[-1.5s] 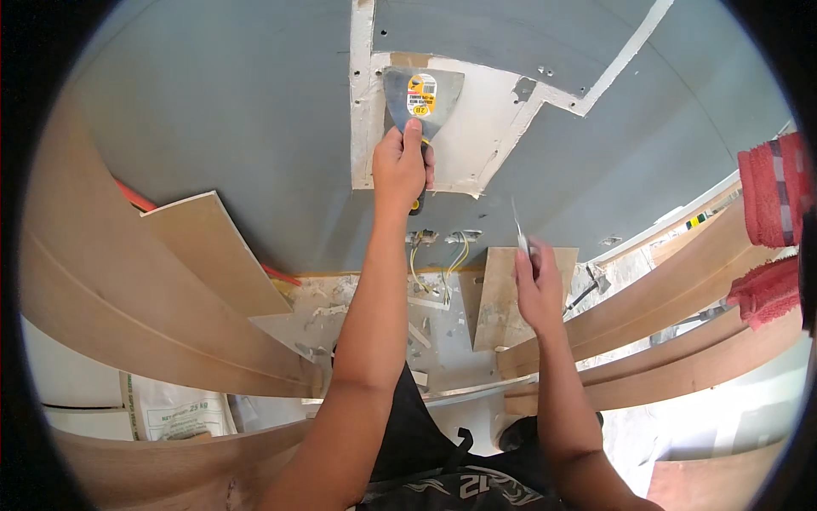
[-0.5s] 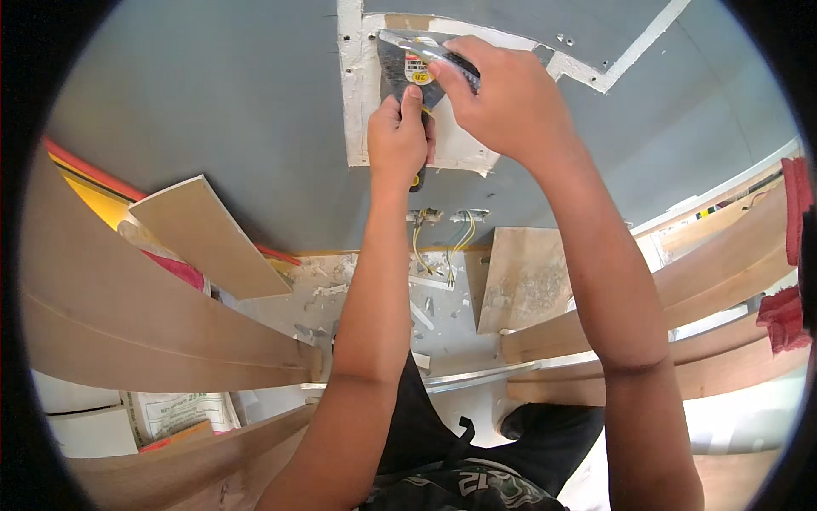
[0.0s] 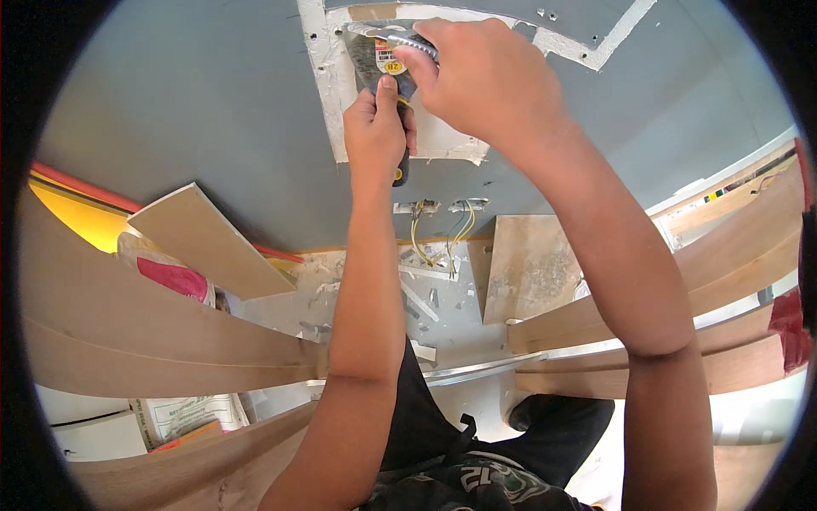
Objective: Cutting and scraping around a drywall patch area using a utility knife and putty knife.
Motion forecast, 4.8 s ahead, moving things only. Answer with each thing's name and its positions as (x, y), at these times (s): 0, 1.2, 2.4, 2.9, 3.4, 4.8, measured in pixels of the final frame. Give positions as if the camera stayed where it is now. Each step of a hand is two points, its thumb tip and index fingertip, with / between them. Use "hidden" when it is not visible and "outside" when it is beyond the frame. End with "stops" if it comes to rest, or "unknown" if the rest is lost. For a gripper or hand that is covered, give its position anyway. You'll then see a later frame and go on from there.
putty knife with black and yellow handle: (389, 79) (392, 81) (456, 89) (452, 87) (443, 89) (430, 83)
silver and black utility knife: (408, 41) (497, 48) (483, 55) (482, 62) (484, 62) (457, 59)
left hand: (388, 72)/(403, 102) (390, 74)/(401, 102) (450, 82)/(459, 109) (448, 82)/(459, 101) (439, 85)/(448, 109) (440, 78)/(451, 102)
right hand: (412, 52)/(432, 48) (501, 58)/(513, 50) (495, 65)/(516, 73) (491, 71)/(510, 70) (487, 76)/(506, 72) (461, 79)/(487, 87)

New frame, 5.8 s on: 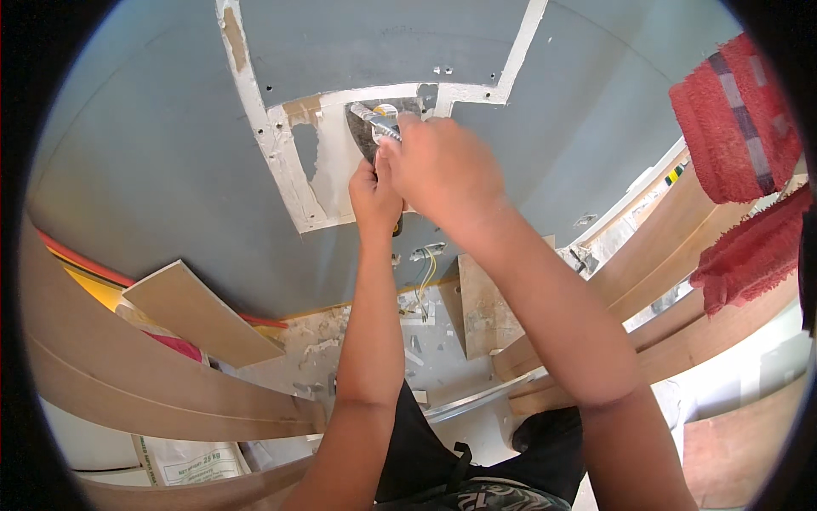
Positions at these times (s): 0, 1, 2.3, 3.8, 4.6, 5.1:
putty knife with black and yellow handle: (377, 151) (383, 149) (374, 149) (386, 151) (385, 148) (328, 174)
silver and black utility knife: (383, 124) (388, 125) (382, 123) (396, 120) (457, 112) (513, 264)
left hand: (382, 141)/(393, 166) (378, 143)/(392, 168) (381, 143)/(396, 167) (382, 145)/(396, 169) (380, 144)/(393, 173) (336, 173)/(347, 193)
right hand: (390, 141)/(414, 143) (401, 138)/(420, 132) (390, 130)/(405, 120) (405, 129)/(420, 116) (463, 124)/(472, 108) (508, 278)/(516, 253)

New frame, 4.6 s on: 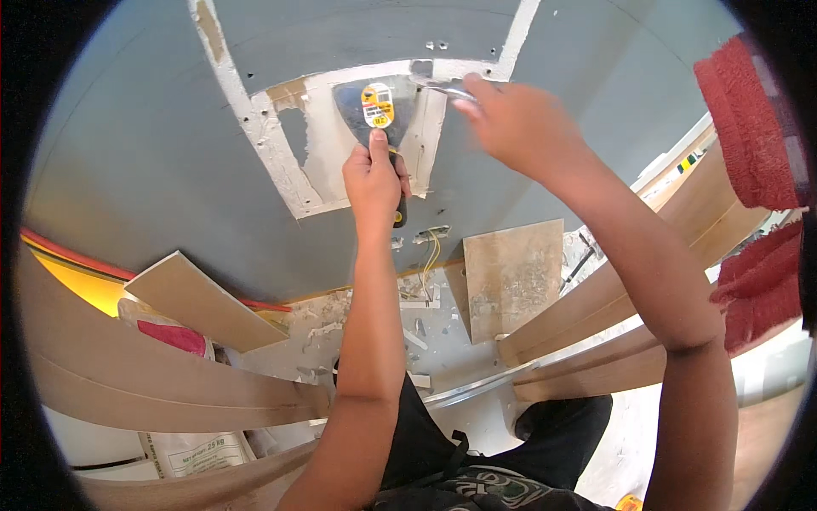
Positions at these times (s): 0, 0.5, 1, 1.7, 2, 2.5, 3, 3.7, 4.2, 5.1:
putty knife with black and yellow handle: (382, 130) (322, 158) (361, 254) (364, 268) (361, 274) (358, 290) (340, 243) (345, 224) (431, 298) (460, 265)
silver and black utility knife: (457, 91) (516, 254) (490, 385) (483, 366) (479, 365) (471, 370) (466, 371) (475, 371) (519, 342) (420, 301)
left hand: (376, 126)/(390, 156) (331, 158)/(343, 177) (361, 256)/(351, 270) (362, 273)/(346, 281) (362, 280)/(348, 287) (356, 290)/(343, 285) (347, 247)/(339, 243) (346, 228)/(344, 240) (460, 280)/(442, 296) (412, 260)/(410, 254)
right hand: (463, 104)/(474, 87) (511, 268)/(520, 242) (485, 392)/(486, 384) (483, 371)/(484, 370) (480, 372)/(481, 370) (470, 374)/(471, 370) (471, 376)/(474, 365) (476, 377)/(476, 372) (508, 349)/(507, 348) (445, 276)/(443, 278)

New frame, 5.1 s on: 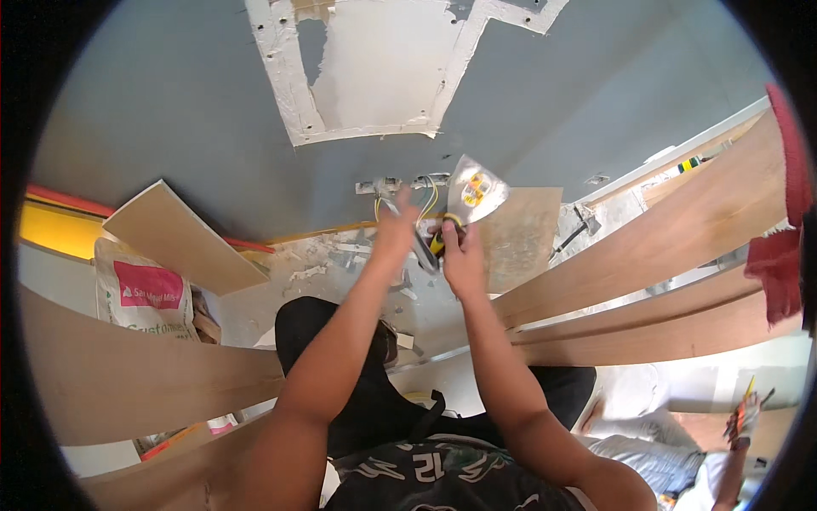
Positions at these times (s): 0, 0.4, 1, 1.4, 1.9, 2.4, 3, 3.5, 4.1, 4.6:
putty knife with black and yellow handle: (462, 210) (441, 171) (444, 176) (457, 183) (444, 172) (435, 165) (440, 174) (439, 172) (427, 165) (440, 176)
silver and black utility knife: (416, 243) (320, 196) (323, 196) (330, 191) (333, 193) (337, 190) (337, 193) (341, 192) stops
left hand: (413, 198)/(410, 193) (309, 173)/(315, 158) (315, 171)/(323, 157) (322, 168)/(328, 155) (326, 166)/(333, 154) (330, 165)/(337, 153) (332, 166)/(339, 154) (334, 166)/(343, 155) (337, 165)/(347, 155) (341, 166)/(351, 156)
right hand: (445, 220)/(443, 222) (425, 184)/(430, 184) (421, 186)/(427, 184) (434, 183)/(439, 182) (426, 183)/(430, 180) (425, 181)/(429, 181) (420, 184)/(423, 182) (422, 181)/(427, 180) stops

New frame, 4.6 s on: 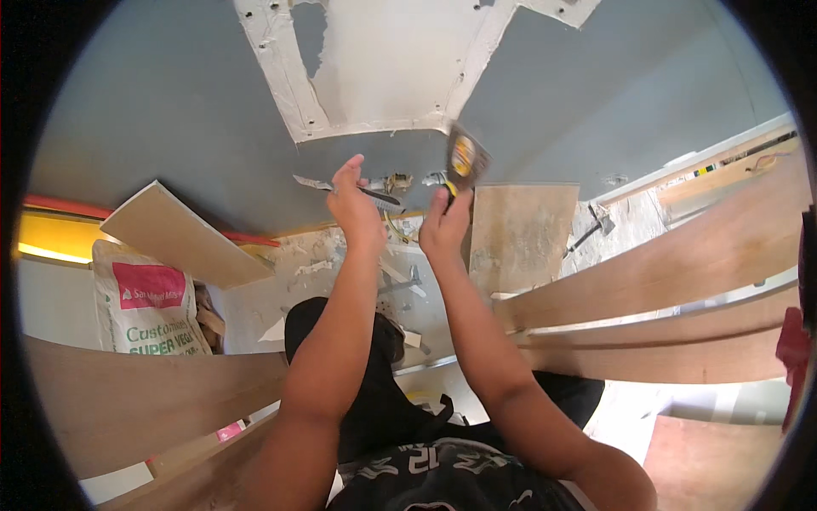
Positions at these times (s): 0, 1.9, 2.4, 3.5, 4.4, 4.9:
putty knife with black and yellow handle: (456, 176) (451, 171) (464, 192) (387, 188) stops
silver and black utility knife: (354, 192) (359, 190) (423, 209) (458, 163) (453, 162) (478, 153)
left hand: (349, 163)/(360, 152) (354, 166)/(368, 156) (429, 187)/(446, 186) (406, 161)/(416, 180) (407, 160)/(417, 180) (420, 161)/(418, 176)
right hand: (436, 184)/(443, 177) (443, 184)/(452, 175) (458, 212)/(467, 188) (451, 170)/(464, 145) (447, 169)/(460, 141) (473, 153)/(480, 129)

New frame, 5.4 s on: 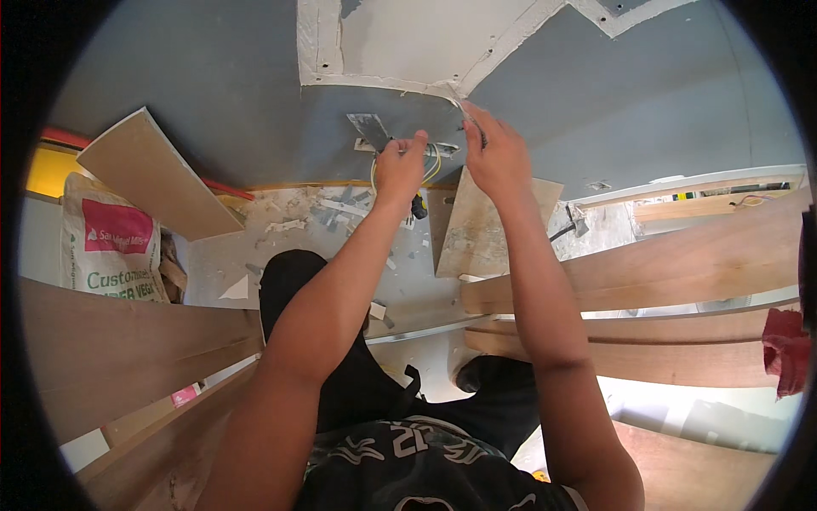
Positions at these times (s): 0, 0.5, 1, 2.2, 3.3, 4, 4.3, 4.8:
putty knife with black and yellow handle: (387, 148) (382, 148) (418, 155) (358, 110) (364, 106) (366, 106) (365, 107) (366, 100)
silver and black utility knife: (471, 121) (464, 119) (488, 228) (437, 318) (435, 185) (432, 206) (423, 167) (380, 89)
left hand: (422, 128)/(415, 144) (417, 129)/(410, 146) (426, 150)/(393, 116) (359, 95)/(357, 111) (365, 89)/(362, 104) (367, 89)/(364, 104) (367, 89)/(366, 100) (367, 86)/(367, 91)
right hand: (468, 121)/(466, 102) (462, 116)/(462, 100) (482, 224)/(483, 219) (431, 315)/(435, 310) (427, 175)/(430, 180) (423, 198)/(425, 203) (416, 165)/(425, 173) (373, 99)/(397, 96)

